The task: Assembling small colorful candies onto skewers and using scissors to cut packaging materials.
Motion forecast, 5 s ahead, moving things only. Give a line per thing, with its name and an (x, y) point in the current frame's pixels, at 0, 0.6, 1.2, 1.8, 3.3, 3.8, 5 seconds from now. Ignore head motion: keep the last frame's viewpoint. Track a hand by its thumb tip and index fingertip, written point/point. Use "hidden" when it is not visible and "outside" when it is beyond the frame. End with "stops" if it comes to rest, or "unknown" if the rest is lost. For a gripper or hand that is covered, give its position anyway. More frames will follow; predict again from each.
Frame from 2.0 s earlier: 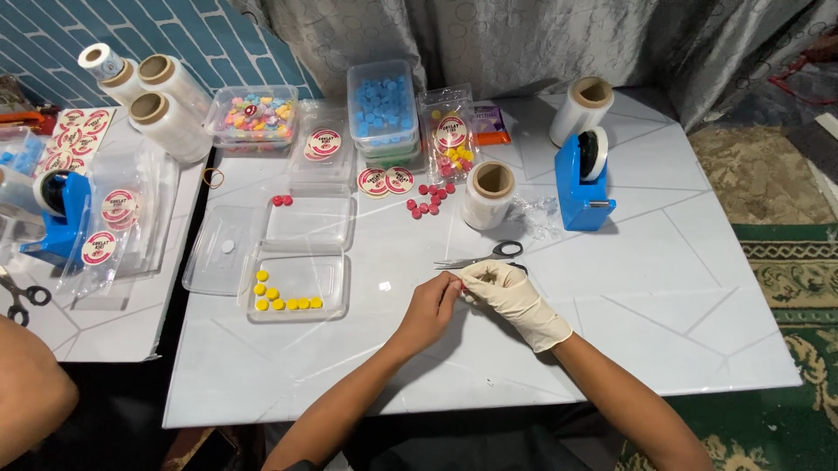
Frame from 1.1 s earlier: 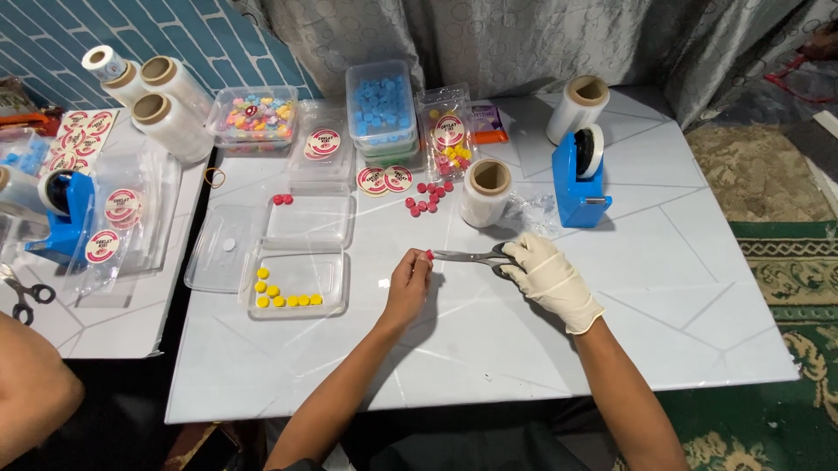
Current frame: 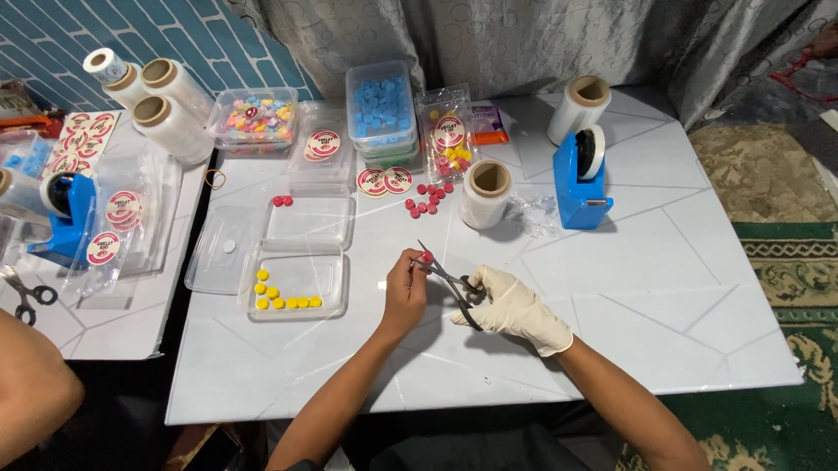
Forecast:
black-handled scissors: (448, 277) (459, 274) (455, 261) (462, 251) (494, 245) (487, 247) (451, 278)
small red round candy: (427, 256) (445, 249) (444, 269) (444, 269) (468, 276) (459, 285) (439, 263)
left hand: (421, 262)/(428, 264) (434, 277)/(439, 269) (426, 281)/(430, 260) (438, 279)/(433, 272) (457, 287)/(459, 280) (459, 288)/(455, 289) (435, 270)/(436, 271)
right hand: (454, 321)/(471, 296) (458, 306)/(463, 294) (461, 297)/(482, 285) (467, 286)/(492, 277) (468, 280)/(480, 262) (464, 287)/(476, 267) (452, 317)/(476, 300)

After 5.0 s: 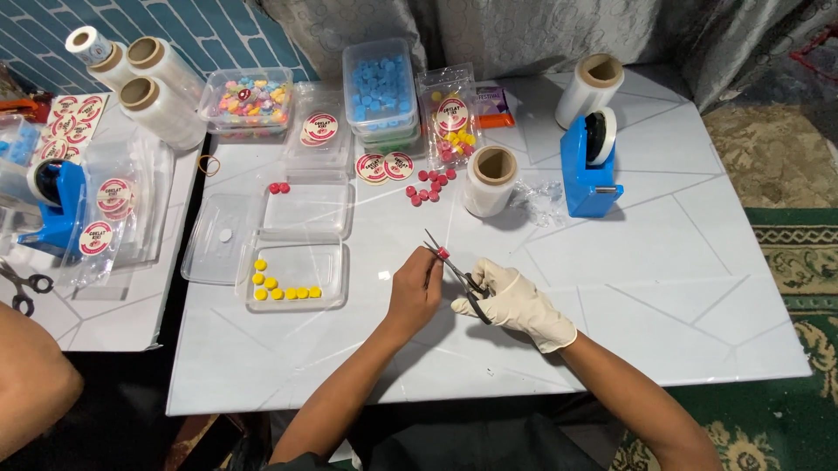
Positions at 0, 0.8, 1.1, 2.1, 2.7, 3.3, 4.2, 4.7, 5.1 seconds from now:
black-handled scissors: (454, 270) (458, 271) (476, 248) (488, 255) (479, 248) stops
small red round candy: (443, 254) (443, 250) (421, 237) (416, 240) (415, 241) (415, 241) (417, 246) (437, 251) (437, 253)
left hand: (438, 261)/(440, 262) (428, 250)/(436, 255) (427, 249)/(431, 251) (430, 251)/(431, 255) (445, 259)/(448, 253) (461, 273)/(461, 272) (423, 252)/(419, 243) (441, 260)/(438, 246) (443, 260)/(439, 248)
right hand: (455, 309)/(480, 292) (460, 292)/(478, 295) (485, 274)/(513, 262) (500, 276)/(521, 265) (498, 277)/(504, 254) (470, 279)/(462, 269) (595, 191)/(609, 180) (615, 176)/(607, 182) (618, 182)/(618, 188)

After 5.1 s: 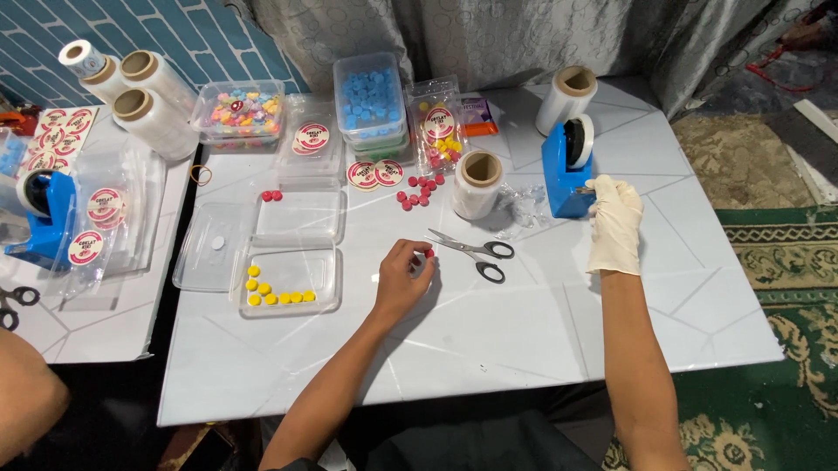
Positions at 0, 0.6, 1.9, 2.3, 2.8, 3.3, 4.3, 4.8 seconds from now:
small red round candy: (428, 253) (427, 252) (444, 254) (454, 264) (458, 269) (458, 271) (462, 279) (464, 283)
left hand: (434, 260)/(429, 248) (432, 259)/(429, 247) (439, 263)/(441, 251) (451, 272)/(455, 258) (454, 278)/(458, 264) (456, 279)/(458, 264) (457, 288)/(456, 275) (459, 292)/(462, 280)
right hand: (596, 183)/(596, 188) (594, 200)/(592, 207) (515, 236)/(500, 239) (480, 264)/(471, 273) (469, 269)/(468, 277) (466, 274)/(467, 277) (461, 275)/(466, 280) (475, 256)/(466, 285)

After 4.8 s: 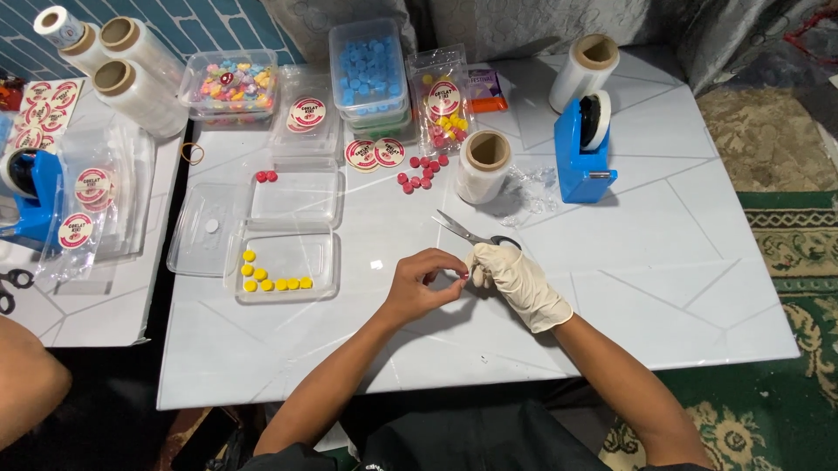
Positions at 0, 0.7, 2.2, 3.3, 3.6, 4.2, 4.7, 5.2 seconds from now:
left hand: (461, 284)/(465, 271) (465, 290)/(468, 278) (454, 268)/(459, 257) stops
right hand: (479, 245)/(469, 274) (489, 233)/(460, 260) (469, 259)/(460, 239) (476, 252)/(462, 234) (475, 252)/(462, 235) (476, 254)/(462, 239) (476, 259)/(466, 238) (479, 250)/(472, 236)

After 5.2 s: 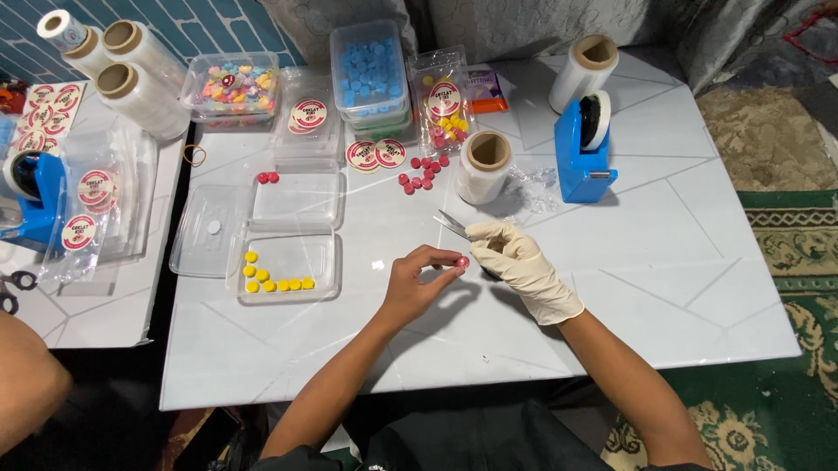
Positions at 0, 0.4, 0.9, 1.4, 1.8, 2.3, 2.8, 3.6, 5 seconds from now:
right hand: (479, 250)/(472, 236) (477, 255)/(471, 238) (474, 253)/(469, 234) (484, 240)/(477, 228) (470, 268)/(467, 241) stops

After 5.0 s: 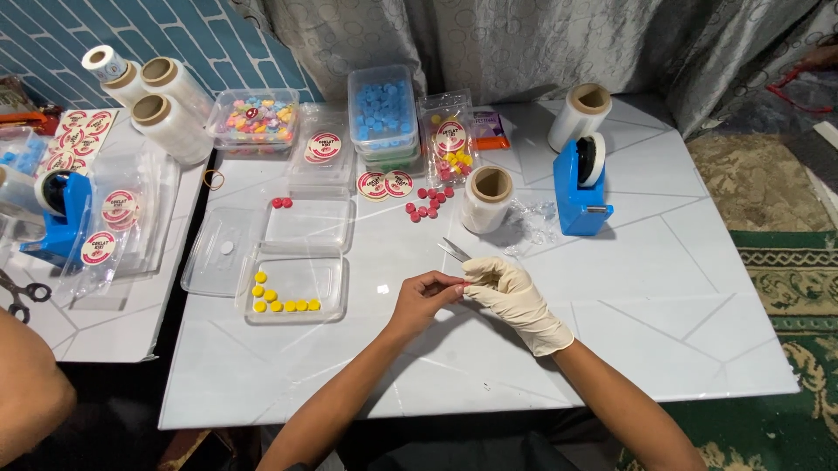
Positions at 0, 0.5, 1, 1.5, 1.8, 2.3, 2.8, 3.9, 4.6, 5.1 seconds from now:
left hand: (457, 288)/(462, 284) (458, 290)/(461, 283) (458, 290)/(460, 285) (457, 287)/(456, 275) (465, 292)/(460, 277) (462, 295)/(462, 278) (457, 287)/(460, 278) (434, 273)/(423, 261) (433, 261)/(426, 251) (432, 264)/(427, 255)
right hand: (472, 290)/(468, 270) (470, 289)/(467, 275) (470, 292)/(467, 277) (476, 277)/(466, 270) (472, 282)/(464, 279) (468, 291)/(460, 280) (474, 287)/(465, 277) (491, 258)/(501, 229) (475, 220)/(495, 175) (481, 211)/(506, 185)

